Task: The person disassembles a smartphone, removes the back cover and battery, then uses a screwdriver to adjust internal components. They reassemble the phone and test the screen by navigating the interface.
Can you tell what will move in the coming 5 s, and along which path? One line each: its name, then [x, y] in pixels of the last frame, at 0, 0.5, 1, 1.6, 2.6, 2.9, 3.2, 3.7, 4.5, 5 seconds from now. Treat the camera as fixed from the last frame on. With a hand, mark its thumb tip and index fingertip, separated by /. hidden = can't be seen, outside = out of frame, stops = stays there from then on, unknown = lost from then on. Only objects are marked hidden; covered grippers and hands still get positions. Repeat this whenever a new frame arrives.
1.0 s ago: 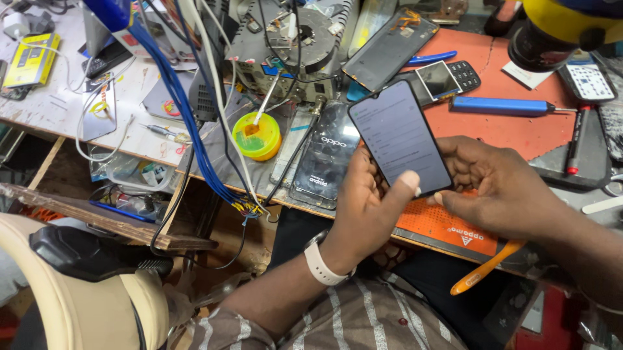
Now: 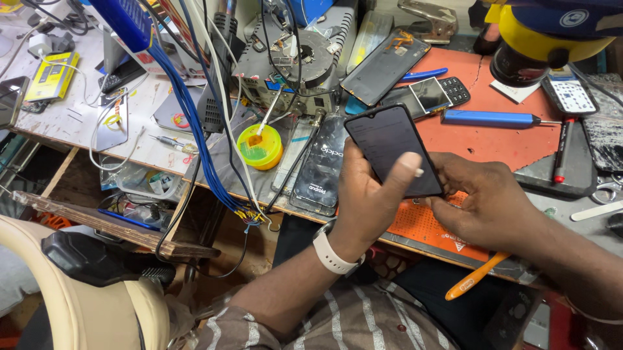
black smartphone with exposed battery: [392, 153] [390, 154] [388, 157] [407, 135] [396, 144] [396, 144] [392, 149] [391, 152] [373, 174] [374, 182]
left hand: [412, 158]/[389, 130] [410, 154]/[385, 130] [412, 155]/[384, 133] [423, 214]/[367, 117] [389, 182]/[371, 131] [380, 186]/[374, 131] [369, 176]/[384, 149] [380, 172]/[389, 160] [374, 181]/[384, 147] [367, 194]/[392, 160]
right hand: [433, 204]/[416, 169] [428, 206]/[409, 162] [431, 210]/[419, 173] [433, 201]/[415, 160] [425, 204]/[408, 170] [425, 202]/[407, 170] [421, 204]/[403, 170] [423, 207]/[403, 175] [432, 200]/[427, 185] [433, 201]/[427, 200]

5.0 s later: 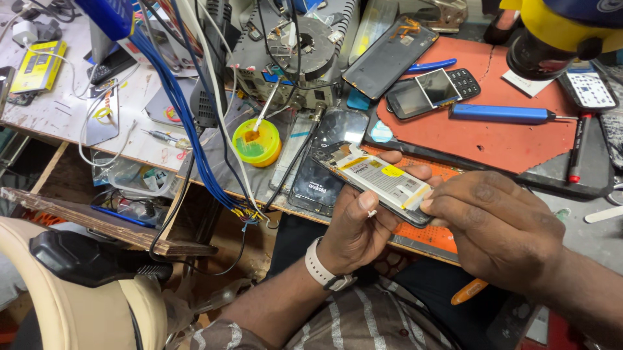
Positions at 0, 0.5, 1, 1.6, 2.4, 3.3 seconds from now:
black smartphone with exposed battery: [378, 182] [379, 188] [380, 190] [380, 189] [422, 165] [434, 146]
left hand: [370, 195]/[397, 157] [365, 203]/[395, 166] [364, 204]/[399, 164] [364, 204]/[398, 167] [443, 204]/[414, 147] [435, 192]/[407, 139]
right hand: [441, 202]/[435, 202] [433, 214]/[434, 210] [456, 211]/[433, 204] [447, 229]/[431, 212] [499, 205]/[471, 146] [480, 121]/[487, 106]

